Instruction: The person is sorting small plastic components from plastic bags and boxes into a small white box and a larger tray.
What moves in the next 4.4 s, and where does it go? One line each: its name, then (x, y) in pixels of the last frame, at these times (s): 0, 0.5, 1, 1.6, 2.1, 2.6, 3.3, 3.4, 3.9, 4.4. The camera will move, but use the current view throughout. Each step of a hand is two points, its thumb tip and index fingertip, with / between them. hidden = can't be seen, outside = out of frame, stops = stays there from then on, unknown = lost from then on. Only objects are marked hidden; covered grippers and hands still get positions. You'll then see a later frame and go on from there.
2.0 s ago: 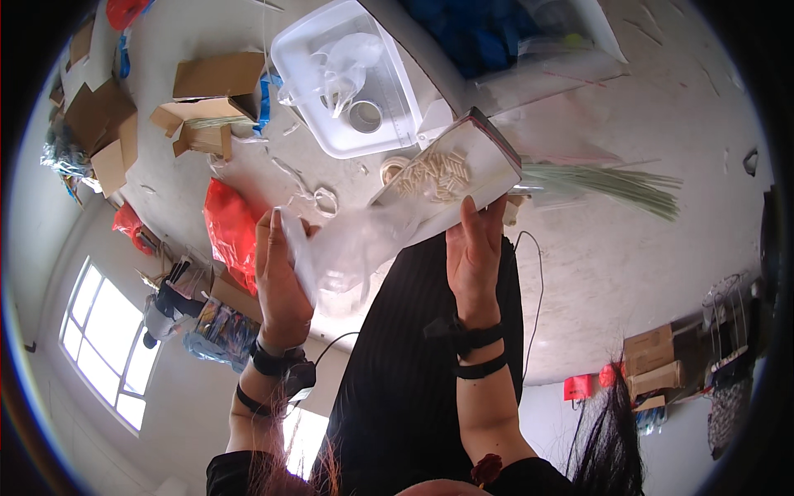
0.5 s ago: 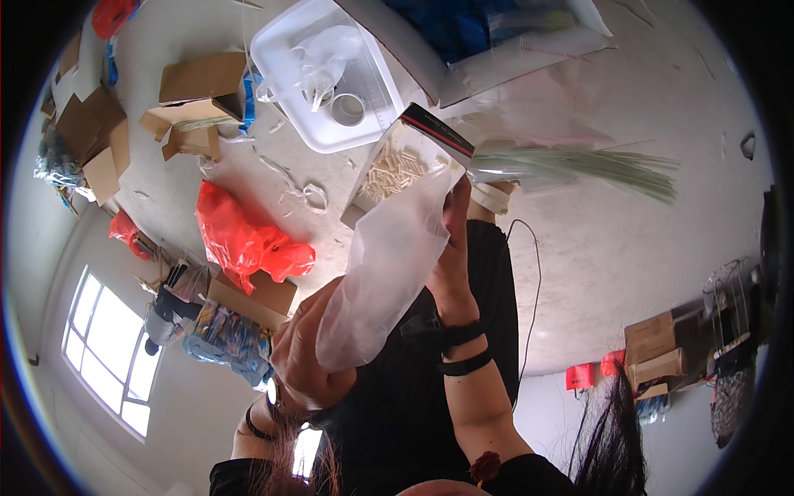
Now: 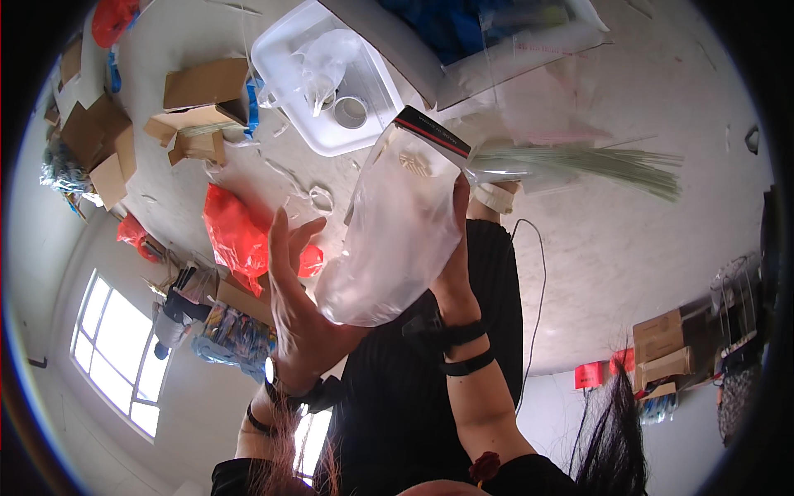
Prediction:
small white cardboard box of plastic pieces: (416, 159) (402, 167) (396, 171) (398, 169) (415, 160) (427, 154) (419, 160) (412, 166) (407, 194) hidden
translucent plastic bag: (391, 242) (363, 275) (324, 290) (385, 274) (383, 266) (365, 257) (351, 263) (324, 241) (334, 132) (477, 151)
left hand: (380, 289)/(285, 217) (326, 313)/(306, 280) (257, 291)/(244, 258) (306, 276)/(305, 234) (333, 320)/(293, 310) (320, 331)/(300, 327) (332, 334)/(304, 326) (311, 324)/(278, 311) (246, 136)/(231, 111) (413, 145)/(442, 94)
right hand: (407, 205)/(446, 154) (416, 198)/(441, 156) (409, 197)/(433, 157) (407, 198)/(437, 157) (425, 202)/(451, 158) (430, 190)/(451, 152) (427, 191)/(448, 153) (426, 189)/(448, 149) (416, 189)/(437, 149) (403, 206)/(424, 168)

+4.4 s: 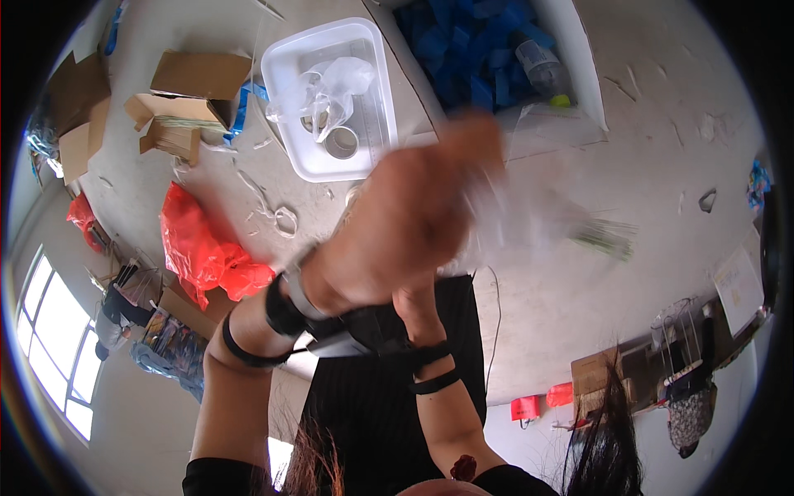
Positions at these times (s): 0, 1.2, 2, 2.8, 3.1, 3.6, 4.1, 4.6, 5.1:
small white cardboard box of plastic pieces: hidden (364, 242) (364, 224) (385, 202) (382, 199) (380, 202) (384, 204) (377, 211) (383, 214)
translucent plastic bag: (509, 223) (418, 184) (418, 184) (418, 184) (418, 184) (418, 184) (418, 184) (418, 184) hidden
translucent plastic bag: (333, 89) (333, 89) (338, 77) (346, 70) (334, 70) (339, 68) (341, 65) (318, 75) (318, 75)
left hand: (453, 206)/(492, 173) (316, 112)/(324, 96) (324, 86)/(316, 65) (351, 69)/(352, 48) (349, 65)/(353, 49) (337, 64)/(341, 52) (323, 77)/(330, 72) (331, 124)/(339, 136) (348, 123)/(347, 124)
right hand: (390, 245)/(411, 211) (375, 254)/(395, 218) (376, 237)/(396, 202) (396, 221)/(424, 183) (395, 218)/(424, 179) (391, 222)/(418, 183) (394, 228)/(420, 187) (395, 232)/(418, 190) (393, 234)/(420, 192)

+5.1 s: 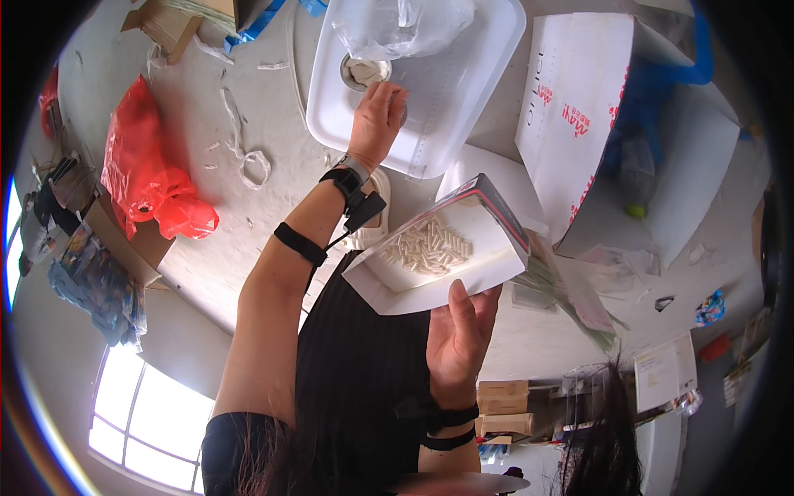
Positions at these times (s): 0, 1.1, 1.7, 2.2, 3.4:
left hand: (403, 94)/(399, 93) (377, 74)/(375, 69) (381, 126)/(405, 85) (392, 118)/(396, 85) (389, 29)/(392, 13)
right hand: (452, 287)/(486, 238) (462, 291)/(490, 243) (471, 281)/(492, 238) (471, 281)/(491, 239) unknown

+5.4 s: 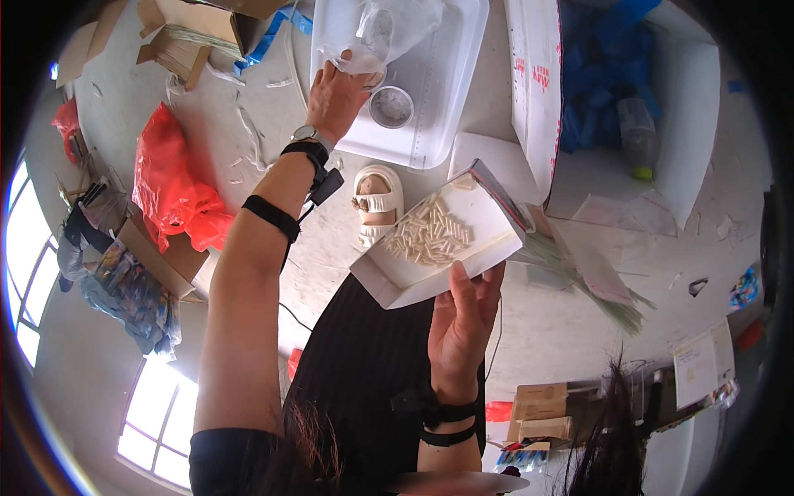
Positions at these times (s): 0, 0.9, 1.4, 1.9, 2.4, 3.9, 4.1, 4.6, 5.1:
small white cardboard box of plastic pieces: (437, 237) (442, 232) (446, 234) (446, 234) (445, 232) (454, 239) (438, 244) (455, 237) (453, 237)
clear plastic bottle with green cap: (638, 136) (638, 136) (638, 136) (638, 136) (638, 136) (638, 136) (638, 136) (613, 115) (617, 94)
left hand: (363, 94)/(370, 64) (365, 85)/(366, 51) (361, 78)/(366, 56) (367, 59)/(360, 53) (363, 62)/(359, 52) (660, 19)/(688, 29) (646, 123)/(665, 137) (599, 115)/(622, 127) (612, 104)/(634, 90)
right hand: (460, 265)/(487, 224) (462, 263)/(489, 223) (466, 267)/(489, 227) (464, 268)/(491, 226) (462, 264)/(488, 223) (475, 258)/(495, 211) (457, 259)/(483, 210) (465, 259)/(494, 214) (466, 258)/(495, 211)

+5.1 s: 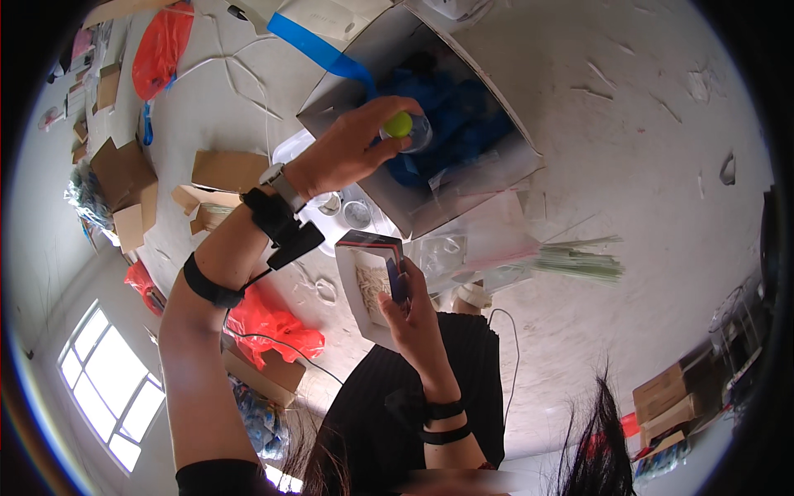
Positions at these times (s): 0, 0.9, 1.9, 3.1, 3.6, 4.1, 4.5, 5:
small white cardboard box of plastic pieces: (371, 285) (380, 278) (388, 274) (379, 281) (352, 281) (353, 315) (352, 330) (320, 322)
clear plastic bottle with green cap: (408, 130) (492, 122) (469, 96) stops
cream plastic bin with black latches: (316, 17) (316, 17) (316, 17) (316, 17) (308, 4) (280, 37) (272, 31) (272, 31)
left hand: (404, 143)/(417, 113) (451, 109)/(480, 78) (468, 156)/(453, 128) (426, 132)/(444, 95) (300, 24)/(293, 21) (310, 111)/(318, 91) (332, 207)/(341, 176) (307, 57)/(305, 40)
right hand: (381, 294)/(402, 258) (389, 284)/(410, 253) (393, 283)/(413, 252) (383, 279)/(401, 249) (361, 287)/(376, 252) (357, 317)/(370, 284) (348, 334)/(351, 304) (334, 337)/(339, 304)

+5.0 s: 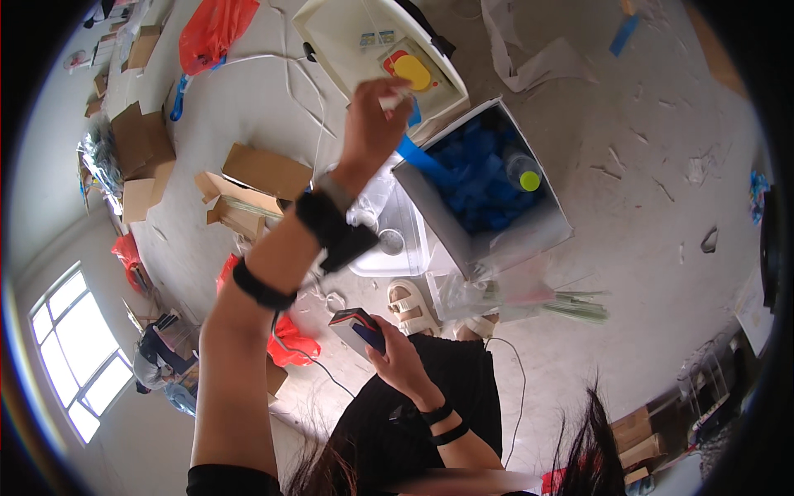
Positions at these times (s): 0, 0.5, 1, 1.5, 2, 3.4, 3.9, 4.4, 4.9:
small white cardboard box of plastic pieces: (357, 332) (358, 333) (350, 339) (392, 370) (395, 368) (370, 348) (363, 351) (366, 362) (384, 371)
translucent plastic bag: (372, 198) (372, 198) (372, 198) (372, 198) (372, 198) (372, 198) (352, 202) (415, 325) (462, 292)
thin pale green stem: hidden hidden hidden (396, 340) (591, 290) hidden hidden hidden hidden
left hand: (408, 103)/(406, 85) (398, 68)/(397, 66) (309, 141)/(323, 89) (459, 389)/(492, 348) (538, 352)/(566, 341) (363, 222)/(353, 174) (339, 213)/(340, 207) (386, 315)/(384, 312) (438, 316)/(456, 304)
right hand: (369, 347)/(376, 319) (369, 349)/(377, 319) (355, 356)/(363, 322) (351, 364)/(359, 336) (360, 363)/(375, 337) (376, 363)/(387, 332) (371, 367)/(379, 336) (366, 376)/(373, 346) (371, 376)/(376, 356)

